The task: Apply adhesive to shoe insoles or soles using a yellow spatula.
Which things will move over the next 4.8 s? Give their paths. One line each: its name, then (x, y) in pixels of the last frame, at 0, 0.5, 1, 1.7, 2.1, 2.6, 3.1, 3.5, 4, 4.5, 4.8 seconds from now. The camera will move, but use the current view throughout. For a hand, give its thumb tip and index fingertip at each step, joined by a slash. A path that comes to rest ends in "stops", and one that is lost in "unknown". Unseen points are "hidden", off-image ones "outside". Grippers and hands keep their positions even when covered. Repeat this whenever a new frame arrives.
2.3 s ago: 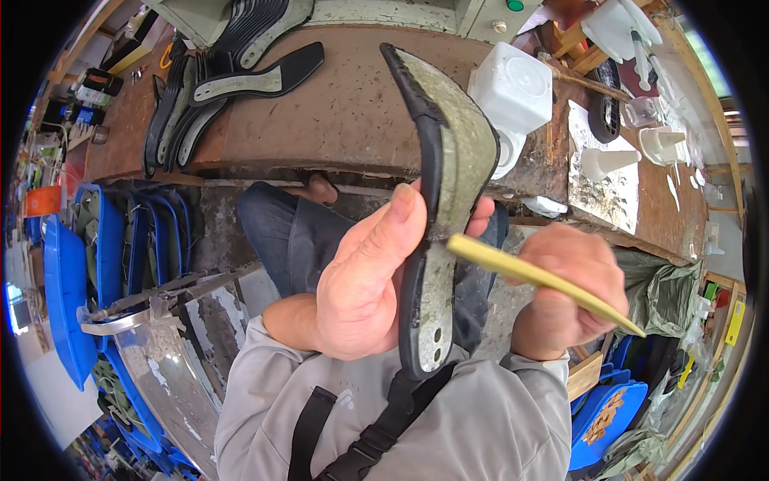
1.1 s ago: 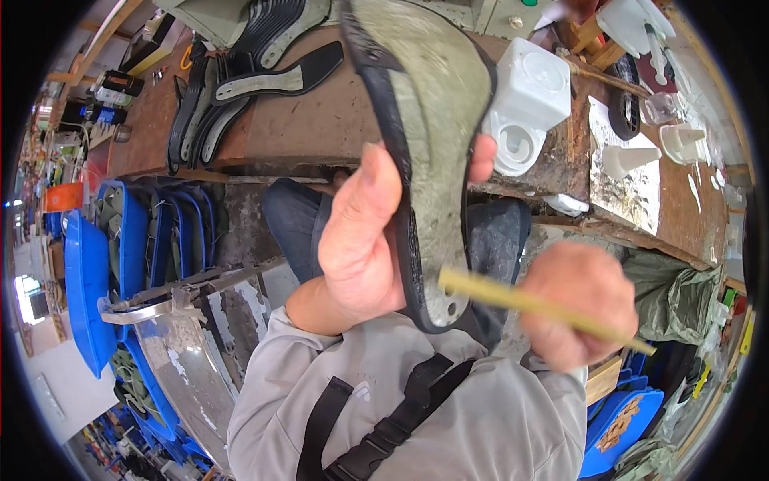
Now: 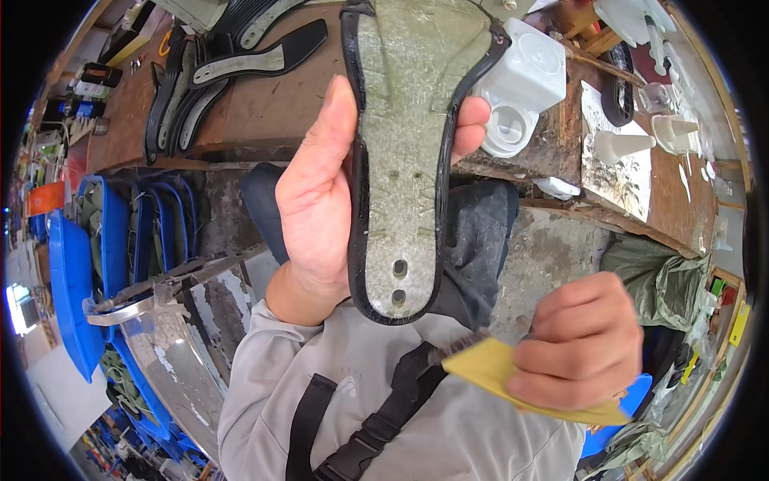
yellow spatula brush: (529, 382) (557, 259) (644, 65) (646, 157) (630, 150) (563, 125) (544, 139) (535, 145) (530, 147) (534, 142) (543, 155)
black-edged grey insole: (406, 150) (432, 125) (437, 110) hidden hidden hidden hidden hidden hidden hidden hidden
black-edged grey insole: (264, 60) (264, 60) (264, 60) (264, 60) (264, 60) (257, 51) (306, 57) (321, 40) (352, 116) (390, 144) (405, 141)
left hand: (317, 90)/(422, 58) (342, 101)/(464, 78) (356, 228)/(437, 203) unknown
right hand: (522, 406)/(525, 383) (522, 259)/(535, 234) (615, 70)/(636, 42) (654, 159)/(642, 153) (637, 152)/(625, 143) (570, 123)/(561, 113) (541, 136)/(539, 129) (526, 141)/(528, 135) (521, 144)/(521, 139) (529, 134)/(526, 133) (543, 147)/(537, 143)

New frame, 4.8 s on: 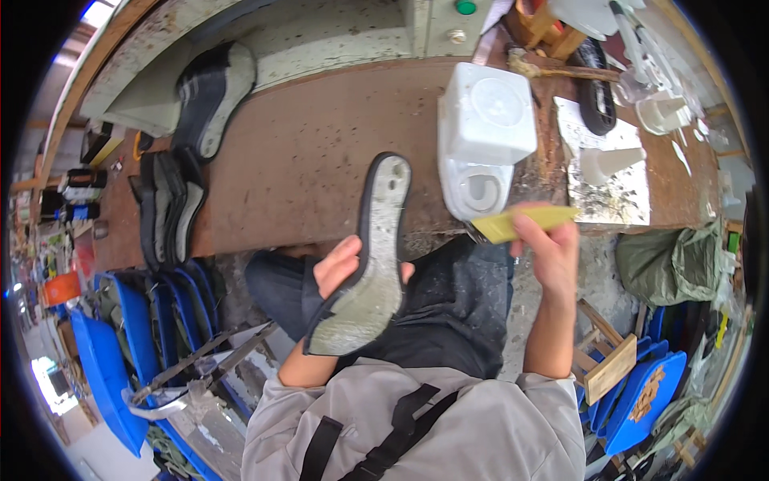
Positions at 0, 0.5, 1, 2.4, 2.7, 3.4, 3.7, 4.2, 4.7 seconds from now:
yellow spatula brush: (521, 221) (538, 310) (521, 406) (485, 458) (463, 469) (506, 426) (520, 410) (515, 362) (506, 208)
black-edged grey insole: (373, 259) (407, 318) (401, 357) (416, 374) (410, 383) (411, 366) (415, 367) (389, 331) (356, 254)
left hand: (405, 261)/(356, 256) (430, 347)/(401, 335) (426, 372)/(404, 392) (465, 347)/(371, 402) (463, 333)/(381, 384) (461, 352)/(381, 404) (459, 367)/(386, 427) (419, 318)/(375, 331) (400, 236)/(350, 207)
right hand: (519, 214)/(513, 208) (517, 300)/(527, 275) (489, 401)/(515, 386) (472, 458)/(487, 450) (447, 464)/(462, 463) (486, 425)/(497, 407) (496, 407)/(510, 390) (504, 361)/(504, 340) (498, 206)/(500, 198)

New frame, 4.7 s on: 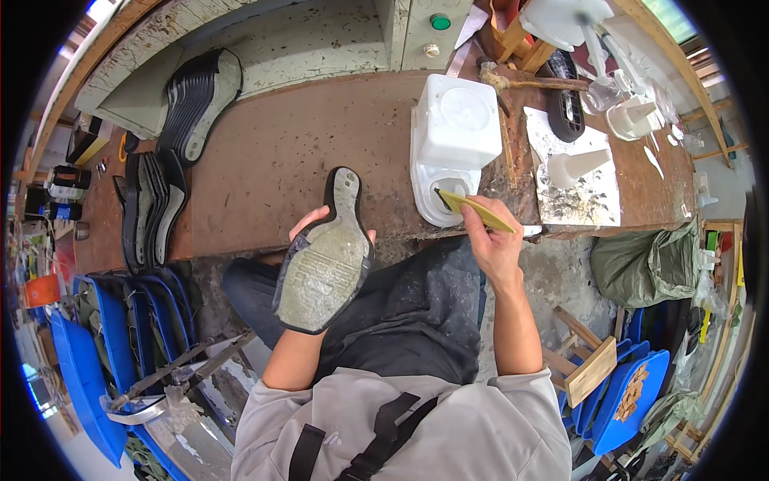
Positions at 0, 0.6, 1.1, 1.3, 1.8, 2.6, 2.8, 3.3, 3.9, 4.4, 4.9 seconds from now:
yellow spatula brush: (475, 210) (455, 304) (434, 401) (430, 424) (438, 452) (464, 449) (480, 433) (470, 435) (462, 446) (452, 451) (407, 447)
black-edged grey insole: (330, 250) (370, 265) (374, 305) (382, 314) (401, 339) (416, 349) (418, 334) (404, 319) (396, 326) (393, 332) (389, 327)
left hand: (373, 238)/(325, 208) (415, 233)/(347, 233) (417, 263)/(352, 266) (417, 265)/(369, 262) (401, 292)/(387, 277) (428, 337)/(431, 294) (419, 307)/(416, 271) (404, 278)/(395, 247) (381, 266)/(377, 249) (395, 288)/(388, 264) (407, 305)/(389, 280)
right hand: (467, 209)/(468, 201) (446, 303)/(444, 284) (414, 401)/(422, 384) (410, 424)/(420, 408) (424, 454)/(433, 440) (445, 438)/(452, 443) (461, 437)/(473, 423) (447, 432)/(461, 424) (444, 443)/(455, 430) (429, 453)/(437, 445) (410, 428)/(397, 457)

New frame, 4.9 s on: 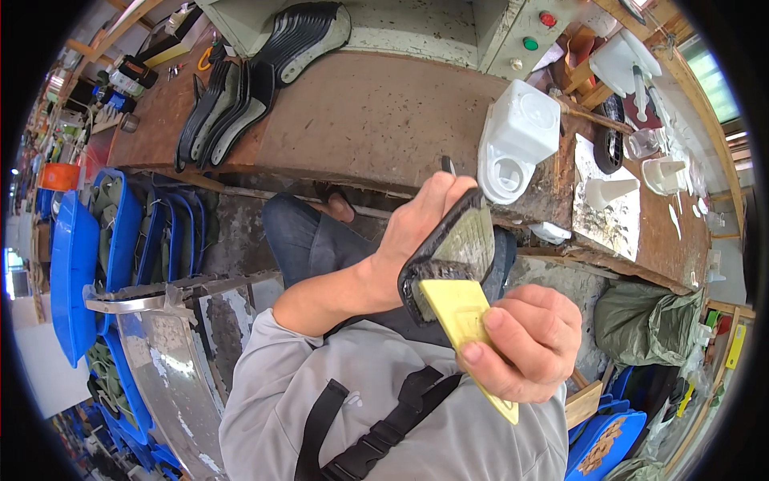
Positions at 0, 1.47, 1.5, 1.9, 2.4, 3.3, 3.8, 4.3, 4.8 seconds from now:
yellow spatula brush: (469, 340) (579, 243) (567, 231) (573, 303) (554, 284) (556, 217) (551, 208) (530, 199) (533, 196)
black-edged grey insole: (454, 247) (448, 257) (447, 259) (451, 243) (428, 222) (407, 130) (417, 184) (423, 195) (427, 188)
left hand: (472, 233)/(470, 199) (480, 261)/(499, 205) (483, 262)/(502, 204) (472, 309)/(501, 244) (465, 300)/(495, 239) (365, 117)/(419, 121) (389, 168)/(432, 171) (401, 185)/(437, 188) (404, 185)/(437, 188)
right hand: (468, 329)/(466, 339) (570, 263)/(567, 240) (564, 228)/(561, 209) (548, 317)/(569, 288) (531, 301)/(545, 279) (560, 212)/(545, 208) (548, 204)/(546, 196) (523, 196)/(524, 191) (529, 190)/(525, 189)

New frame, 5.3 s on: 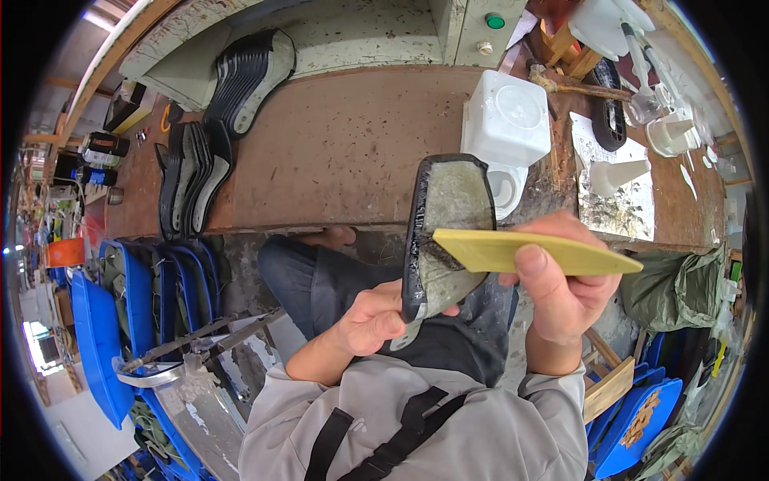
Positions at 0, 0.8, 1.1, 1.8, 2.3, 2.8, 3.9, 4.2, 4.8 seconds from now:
yellow spatula brush: (535, 254) (532, 386) (539, 401) (516, 410) (491, 436) (482, 439) (510, 453) (492, 420) (517, 368)
black-edged grey insole: (445, 240) (453, 302) (459, 314) (442, 329) (429, 333) (391, 303) (379, 280) (384, 280) (397, 291)
left hand: (394, 322)/(444, 308) (391, 385)/(454, 361) (395, 378)/(467, 351) (378, 343)/(466, 283) (369, 326)/(473, 286) (295, 278)/(395, 207) (282, 238)/(383, 173) (281, 245)/(373, 167) (320, 320)/(433, 245)
right hand: (516, 254)/(516, 233) (513, 393)/(531, 366) (524, 413)/(539, 383) (496, 404)/(517, 395) (474, 426)/(480, 421) (477, 440)/(483, 427) (497, 448)/(505, 429) (468, 425)/(488, 406) (489, 375)/(511, 347)

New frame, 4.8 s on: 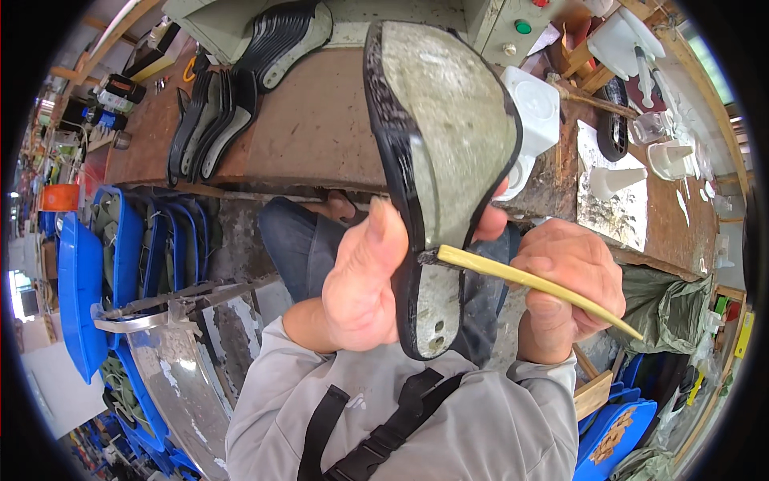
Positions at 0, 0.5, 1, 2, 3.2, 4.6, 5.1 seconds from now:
yellow spatula brush: (538, 285) (585, 287) (559, 333) (533, 353) (580, 197) (527, 187) (528, 193)
black-edged grey insole: (439, 192) (448, 160) (443, 160) (433, 245) outside outside outside
bunch of nested black and grey insoles: (227, 123) (227, 123) (227, 123) (227, 123) (227, 123) (215, 120) (201, 119)
left hand: (363, 208)/(469, 164) (387, 257)/(443, 246) (368, 283)/(430, 264) (373, 185)/(469, 188) unknown
right hand: (511, 295)/(534, 260) (547, 293)/(584, 260) (523, 328)/(546, 320) (516, 365)/(515, 345) (589, 195)/(579, 186) (534, 184)/(524, 175) (538, 189)/(526, 184)

